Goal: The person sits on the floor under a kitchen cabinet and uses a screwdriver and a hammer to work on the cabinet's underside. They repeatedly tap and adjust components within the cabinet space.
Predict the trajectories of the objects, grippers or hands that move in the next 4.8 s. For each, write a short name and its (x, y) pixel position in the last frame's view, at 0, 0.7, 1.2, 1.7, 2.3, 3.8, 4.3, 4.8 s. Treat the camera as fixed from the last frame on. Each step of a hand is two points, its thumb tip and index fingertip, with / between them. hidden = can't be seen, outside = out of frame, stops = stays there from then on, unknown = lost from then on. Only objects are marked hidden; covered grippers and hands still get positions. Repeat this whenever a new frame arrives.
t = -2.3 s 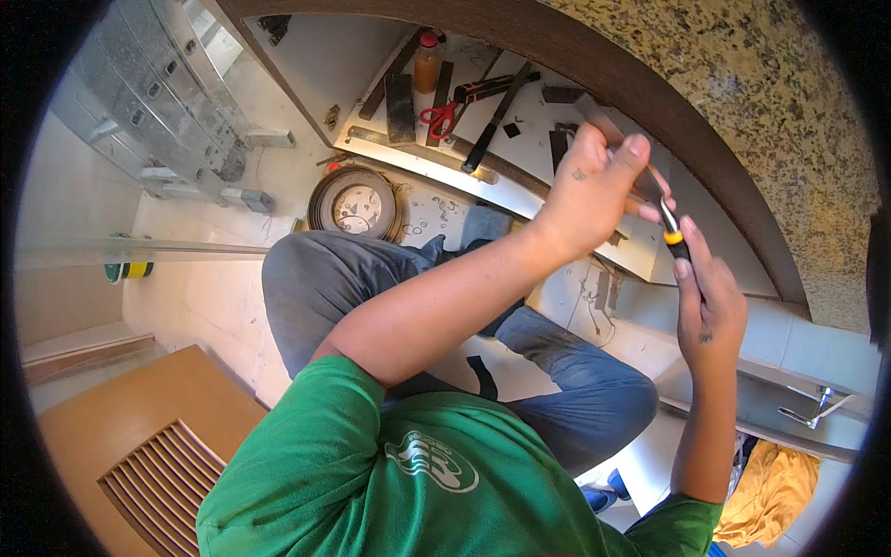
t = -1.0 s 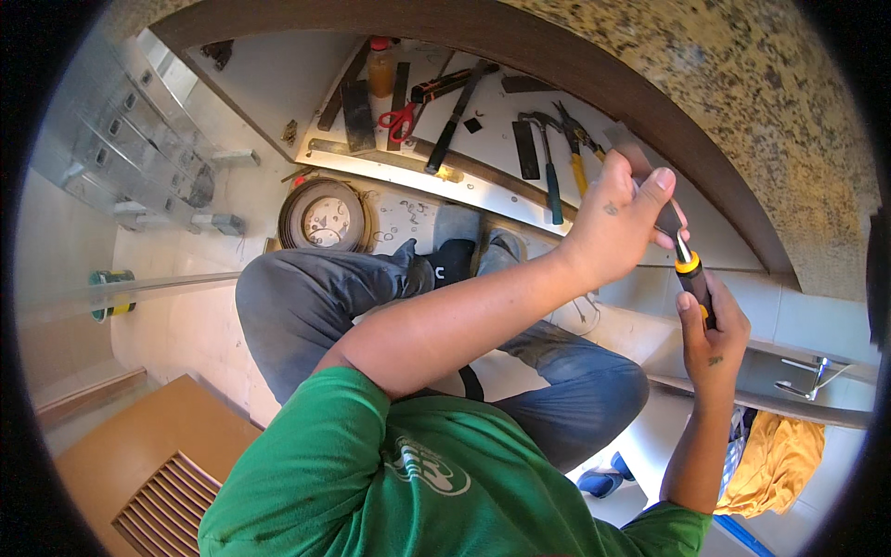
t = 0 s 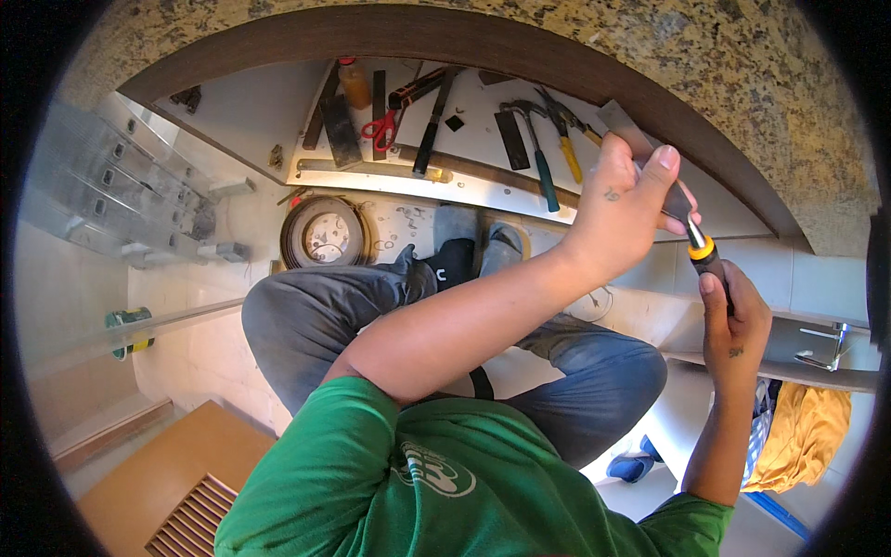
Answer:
chisel with black and yellow handle: (688, 219) (685, 218) (672, 201) (671, 199) (645, 184) (652, 187) (633, 174) (643, 179)
left hand: (668, 143)/(663, 153) (666, 149)/(652, 162) (652, 135)/(638, 153) (645, 128)/(634, 151) (624, 118)/(606, 133) (617, 113)/(600, 133) (604, 105)/(589, 125) (605, 102)/(591, 121)
right hand: (709, 273)/(713, 276) (709, 275)/(717, 275) (704, 261)/(716, 263) (698, 252)/(710, 255) (682, 244)/(695, 243) (680, 243)/(695, 244) (670, 240)/(686, 230) (669, 234)/(685, 223)

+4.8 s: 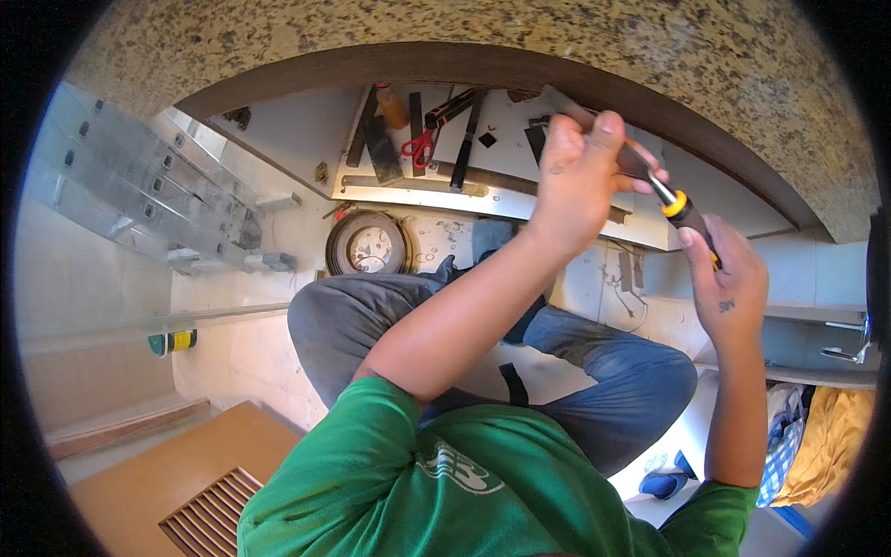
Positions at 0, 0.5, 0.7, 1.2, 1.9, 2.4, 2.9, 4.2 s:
chisel with black and yellow handle: (650, 177) (600, 162) (611, 191) (657, 285) (620, 210) (632, 180) (627, 177) (610, 161)
left hand: (604, 108)/(599, 127) (555, 101)/(550, 121) (560, 137)/(562, 144) (513, 86)/(519, 88) (555, 147)/(564, 141) (604, 113)/(593, 127) (596, 109)/(589, 123) (570, 99)/(573, 112)
right hand: (680, 228)/(697, 218) (653, 220)/(669, 213) (656, 243)/(671, 235) (669, 325)/(669, 328) (661, 272)/(664, 254) (674, 247)/(676, 226) (676, 243)/(678, 221) (666, 227)/(671, 202)

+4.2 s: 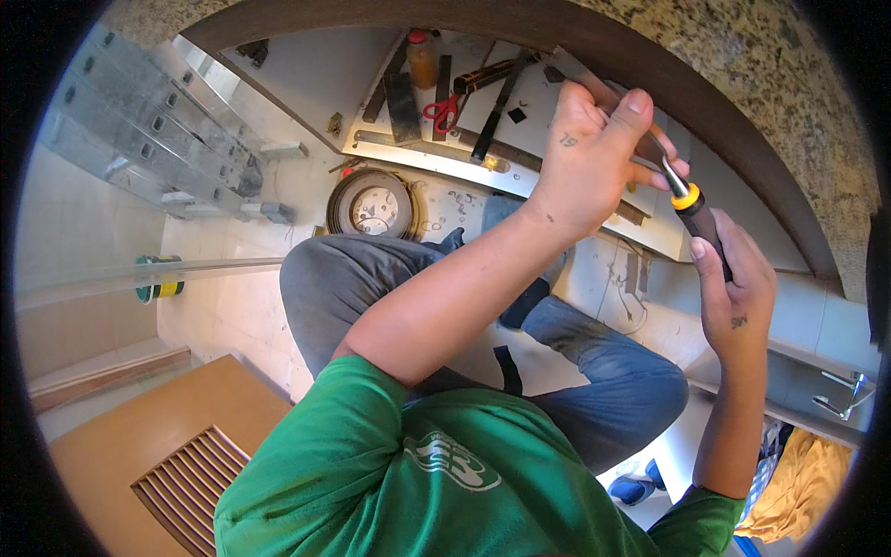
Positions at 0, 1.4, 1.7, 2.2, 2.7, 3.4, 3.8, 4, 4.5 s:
chisel with black and yellow handle: (664, 164) (660, 161) (655, 158) (664, 161) (626, 144) (657, 163) (638, 152) (646, 156) (636, 154)
left hand: (641, 91)/(634, 104) (639, 85)/(638, 102) (633, 82)/(641, 117) (630, 80)/(642, 121) (600, 74)/(593, 89) (629, 89)/(616, 98) (614, 76)/(616, 91) (608, 70)/(614, 86) (596, 70)/(607, 102)
right hand: (705, 245)/(712, 220) (702, 242)/(708, 216) (698, 241)/(706, 213) (697, 232)/(706, 208) (679, 229)/(686, 203) (693, 239)/(703, 215) (686, 238)/(694, 213) (688, 235)/(697, 210) (673, 232)/(683, 205)

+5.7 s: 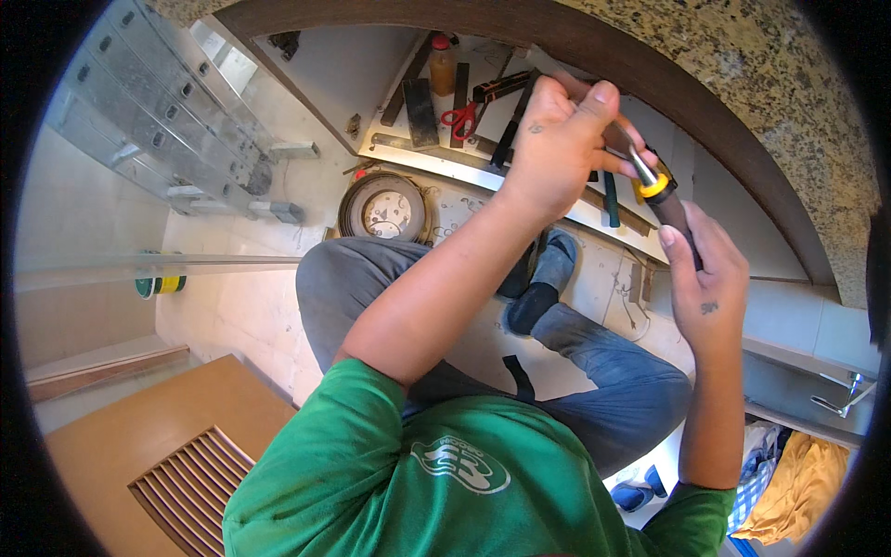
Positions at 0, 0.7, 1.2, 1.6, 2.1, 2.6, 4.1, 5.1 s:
chisel with black and yellow handle: (632, 155) (602, 200) (616, 311) (615, 314) (624, 313) (628, 321) (630, 163) (626, 173)
long metal file with black handle: (517, 117) (517, 117) (517, 117) (517, 117) (517, 117) (517, 117) (517, 117) (551, 179)
left hand: (600, 78)/(611, 118) (465, 109)/(478, 106) (610, 95)/(565, 55) (592, 81)/(485, 34) (581, 42)/(562, 29) (627, 250)/(610, 221) (551, 325)/(539, 318) (525, 249)/(522, 264)
right hand: (671, 227)/(680, 203) (637, 263)/(642, 248) (611, 345)/(603, 351) (608, 344)/(601, 351) (612, 341)/(604, 349) (613, 351)/(606, 357) (625, 188)/(638, 175) (567, 238)/(565, 240)

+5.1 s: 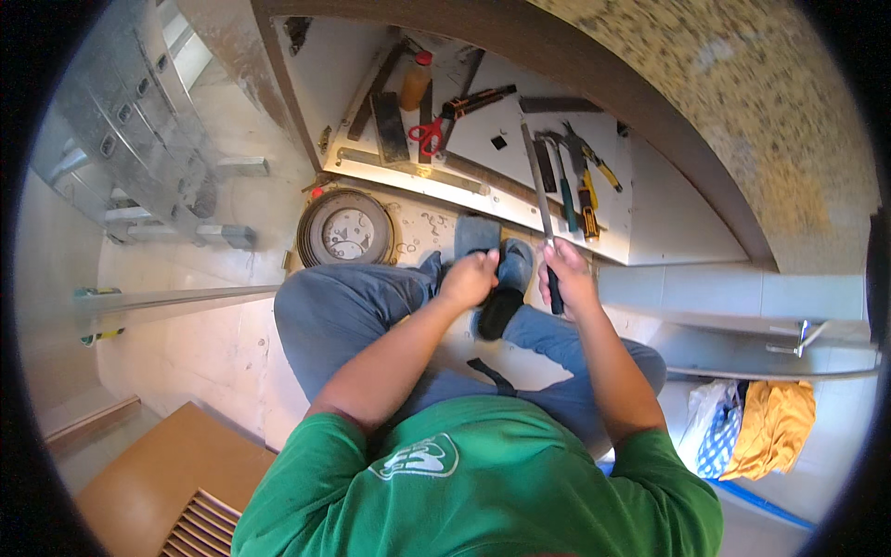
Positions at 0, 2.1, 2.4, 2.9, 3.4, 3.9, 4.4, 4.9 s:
long metal file with black handle: (540, 195) (548, 167) (513, 158) (499, 85) (482, 101) (490, 74) (476, 69) (472, 78)
left hand: (500, 259)/(494, 273) (551, 185)/(546, 171) (499, 164)/(483, 161) (497, 105)/(463, 80) (485, 117)/(462, 99) (483, 89)/(461, 72) (470, 87)/(459, 54) (465, 96)/(439, 81)
right hand: (545, 247)/(540, 248) (534, 197)/(525, 187) (580, 181)/(573, 169) (580, 109)/(586, 116) (511, 132)/(510, 122) (485, 86)/(475, 86) (479, 76)/(474, 84) (470, 91)/(456, 96)

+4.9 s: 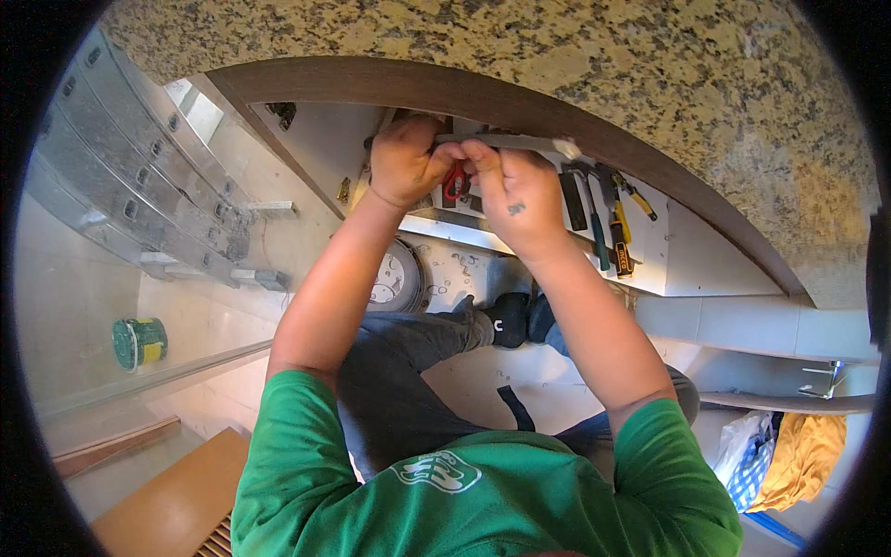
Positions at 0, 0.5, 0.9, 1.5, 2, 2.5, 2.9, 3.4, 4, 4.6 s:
long metal file with black handle: (471, 139) (449, 122) (460, 130) (468, 130) (491, 133) (490, 133) (497, 154) (498, 143) (507, 140) (560, 156)
left hand: (471, 151)/(444, 134) (447, 124)/(426, 89) (459, 139)/(431, 120) (471, 136)/(449, 97) (488, 142)/(463, 106) (488, 139)/(467, 100) (492, 164)/(466, 152) (477, 153)/(452, 141) (482, 149)/(479, 105) (519, 163)/(517, 119)
right hand: (471, 152)/(459, 156) (449, 131)/(434, 130) (466, 134)/(446, 145) (471, 131)/(457, 140) (494, 138)/(478, 145) (489, 140)/(468, 143) (493, 161)/(482, 171) (472, 152)/(469, 156) (490, 141)/(472, 144) (544, 157)/(530, 155)

